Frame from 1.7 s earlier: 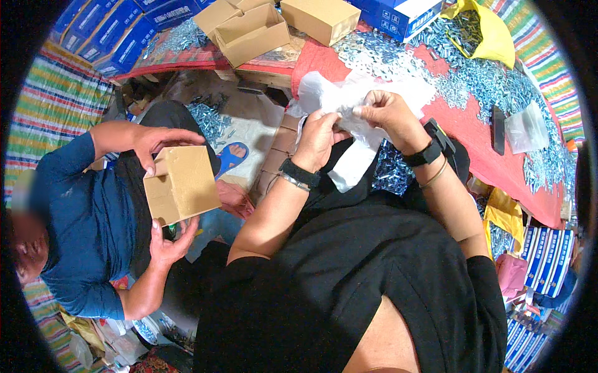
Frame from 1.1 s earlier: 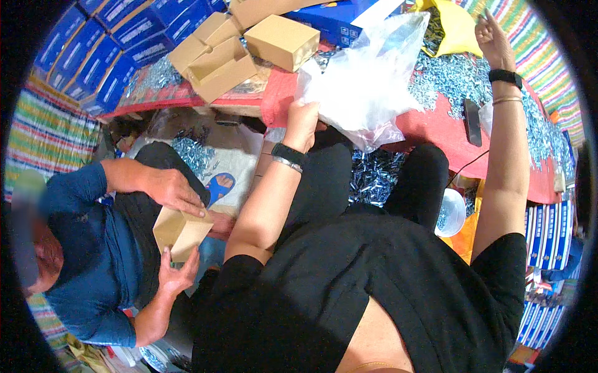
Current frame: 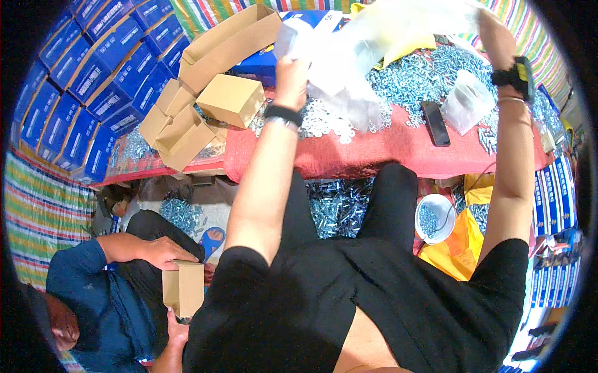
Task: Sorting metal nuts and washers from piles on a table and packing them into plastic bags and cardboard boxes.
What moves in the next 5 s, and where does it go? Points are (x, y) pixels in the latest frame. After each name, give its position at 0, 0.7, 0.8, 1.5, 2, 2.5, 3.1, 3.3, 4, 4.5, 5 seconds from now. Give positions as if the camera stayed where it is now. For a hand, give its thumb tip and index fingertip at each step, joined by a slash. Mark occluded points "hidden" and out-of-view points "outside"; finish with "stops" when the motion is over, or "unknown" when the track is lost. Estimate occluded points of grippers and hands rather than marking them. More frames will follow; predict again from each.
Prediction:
bunch of thin plastic bags: (332, 79) (365, 88) (374, 88) (361, 89) stops
clear plastic bag: (397, 23) (412, 23) (414, 23) (187, 251) (209, 274) (218, 291) (223, 282) (242, 257) (334, 144) (324, 117) (328, 122)
small open cardboard box: (184, 287) (184, 287) (184, 287) (184, 287) (184, 287) (184, 287) (194, 285) (216, 236) (325, 109) stops
left hand: (308, 59)/(314, 53) (354, 80)/(351, 83) (349, 89)/(352, 92) (200, 263)/(196, 254) (200, 270)/(194, 259) (208, 306)/(195, 298) (210, 307)/(207, 300) (221, 284)/(217, 272) (294, 128)/(301, 113) (263, 107)/(259, 104) (278, 117)/(275, 99)

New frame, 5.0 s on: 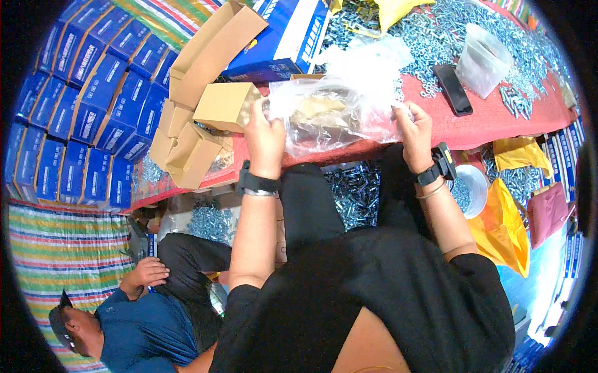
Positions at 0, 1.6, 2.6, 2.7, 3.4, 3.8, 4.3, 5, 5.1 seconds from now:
clear plastic bag: (332, 114) (331, 109) (330, 119) (327, 120) (326, 125) (324, 132) (336, 127) stops
small open cardboard box: (324, 105) (324, 105) (324, 105) (324, 105) (309, 135) (307, 138) (322, 132) (325, 127) (327, 125)
left hand: (278, 118)/(269, 99) (293, 99)/(294, 92) (282, 109)/(285, 111) (281, 113)/(283, 115) (296, 147)/(286, 135) (288, 152)/(283, 144) (294, 146)/(293, 140) (306, 104)/(295, 84) (311, 103)/(304, 80)
right hand: (395, 110)/(391, 114) (375, 98)/(372, 95) (374, 110)/(373, 110) (374, 113)/(372, 112) (366, 145)/(363, 138) (361, 170)/(358, 165) (380, 172)/(374, 167) (376, 116)/(382, 105) (377, 113)/(382, 105)

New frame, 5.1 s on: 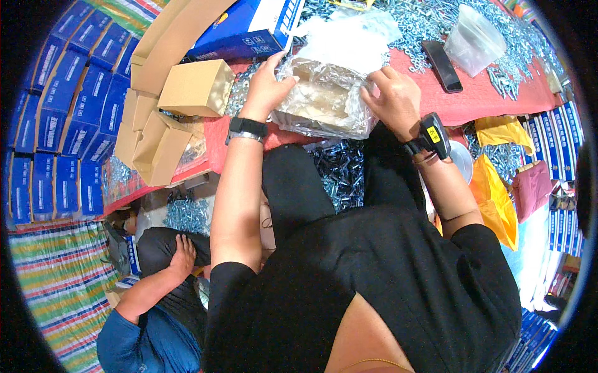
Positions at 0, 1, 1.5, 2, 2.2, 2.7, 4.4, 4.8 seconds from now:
clear plastic bag: (323, 98) (304, 103) (232, 131) (229, 130) (227, 135) (233, 130) (208, 140) (208, 140)
small open cardboard box: (320, 100) (297, 109) (223, 138) (223, 136) (221, 140) (226, 137) (209, 143) (209, 143)
closed cardboard box: (195, 88) (195, 88) (181, 90) (192, 80) (186, 74) (190, 38) outside outside
small open cardboard box: (160, 149) (160, 149) (160, 149) (160, 149) (160, 149) (160, 149) (289, 78) (289, 80)
left hand: (293, 77)/(284, 52) (259, 95)/(258, 79) (187, 145)/(181, 137) (187, 150)/(182, 143) (188, 154)/(182, 146) (193, 137)/(184, 139) (257, 87)/(273, 76) (262, 86)/(232, 84)
right hand: (369, 87)/(375, 78) (322, 110)/(318, 109) (185, 94)/(183, 66) (203, 87)/(195, 58) (193, 70)/(193, 54) (202, 20)/(201, 24) outside outside

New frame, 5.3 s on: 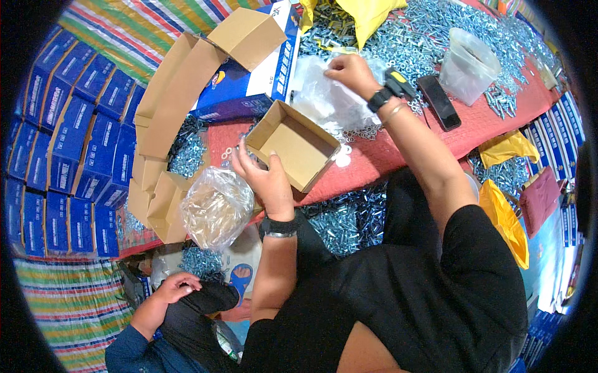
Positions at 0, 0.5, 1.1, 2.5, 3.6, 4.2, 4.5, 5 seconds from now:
bunch of thin plastic bags: (334, 93) (350, 106) (361, 104) (329, 82) (325, 86) stops
clear plastic bag: hidden hidden hidden (389, 102) (377, 168) (380, 246) (389, 230) (381, 198)
left hand: (272, 155)/(245, 139) (346, 102)/(350, 103) (346, 96)/(351, 94) (387, 89)/(382, 75) (369, 130)/(357, 122) (378, 180)/(378, 181) (361, 198)/(367, 193) (326, 227)/(324, 220)
right hand: (327, 74)/(335, 73) (356, 115)/(367, 107) (388, 82)/(386, 85) (419, 81)/(412, 85) (397, 142)/(398, 137) (379, 180)/(388, 175) (400, 188)/(405, 190) (455, 153)/(447, 154)

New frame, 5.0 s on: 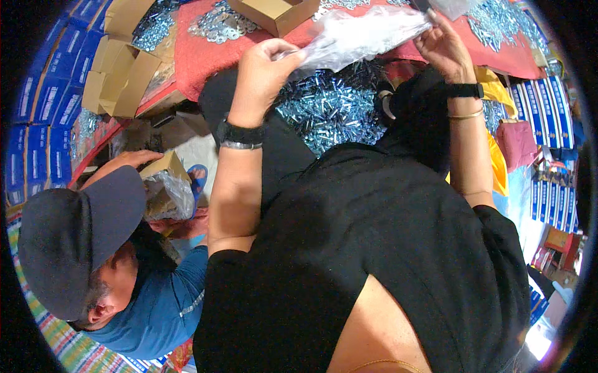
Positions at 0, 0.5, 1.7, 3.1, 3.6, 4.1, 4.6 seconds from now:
small open cardboard box: (274, 11) (274, 11) (274, 11) (267, 15) (274, 27) (290, 38) (298, 48)
clear plastic bag: (360, 35) (369, 61) outside (270, 13) (275, 23) (288, 33) (294, 47)
left hand: (297, 52)/(296, 49) (343, 35)/(342, 9) outside outside outside (241, 16)/(253, 15) (246, 5)/(264, 8)
right hand: (435, 19)/(427, 19) (396, 10)/(394, 16) outside (313, 20)/(303, 22) (327, 10)/(312, 13) (339, 16)/(327, 17) (341, 23)/(331, 27)

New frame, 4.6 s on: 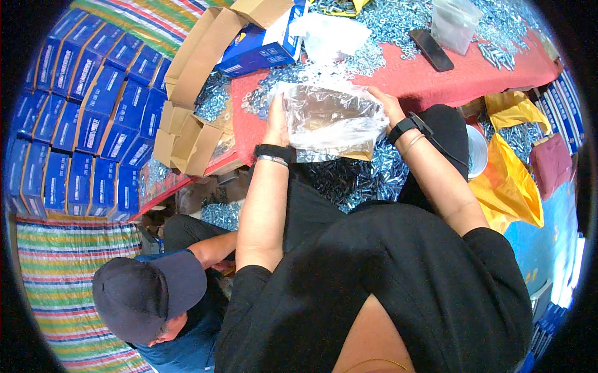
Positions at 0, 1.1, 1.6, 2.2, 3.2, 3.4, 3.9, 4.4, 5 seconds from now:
small open cardboard box: (332, 121) (349, 125) (352, 123) (343, 121) (346, 118) (348, 115) (355, 117) (349, 121) (363, 137)
clear plastic bag: (330, 118) (340, 124) (349, 116) (343, 116) (349, 115) (351, 111) (356, 115) (346, 125) (363, 134)
left hand: (284, 88)/(300, 86) (325, 117)/(326, 101) (322, 116)/(326, 107) (313, 115)/(316, 108) (313, 116)/(318, 111) (315, 113)/(318, 107) (317, 115)/(321, 105) (314, 118)/(319, 109) (332, 130)/(338, 113)
right hand: (367, 89)/(359, 93) (358, 136)/(345, 135) (347, 148)/(338, 146) (368, 138)/(368, 133) (353, 157)/(356, 141) (346, 154)/(348, 143) (355, 176)/(357, 167) (397, 150)/(397, 128) (371, 140)/(364, 131)

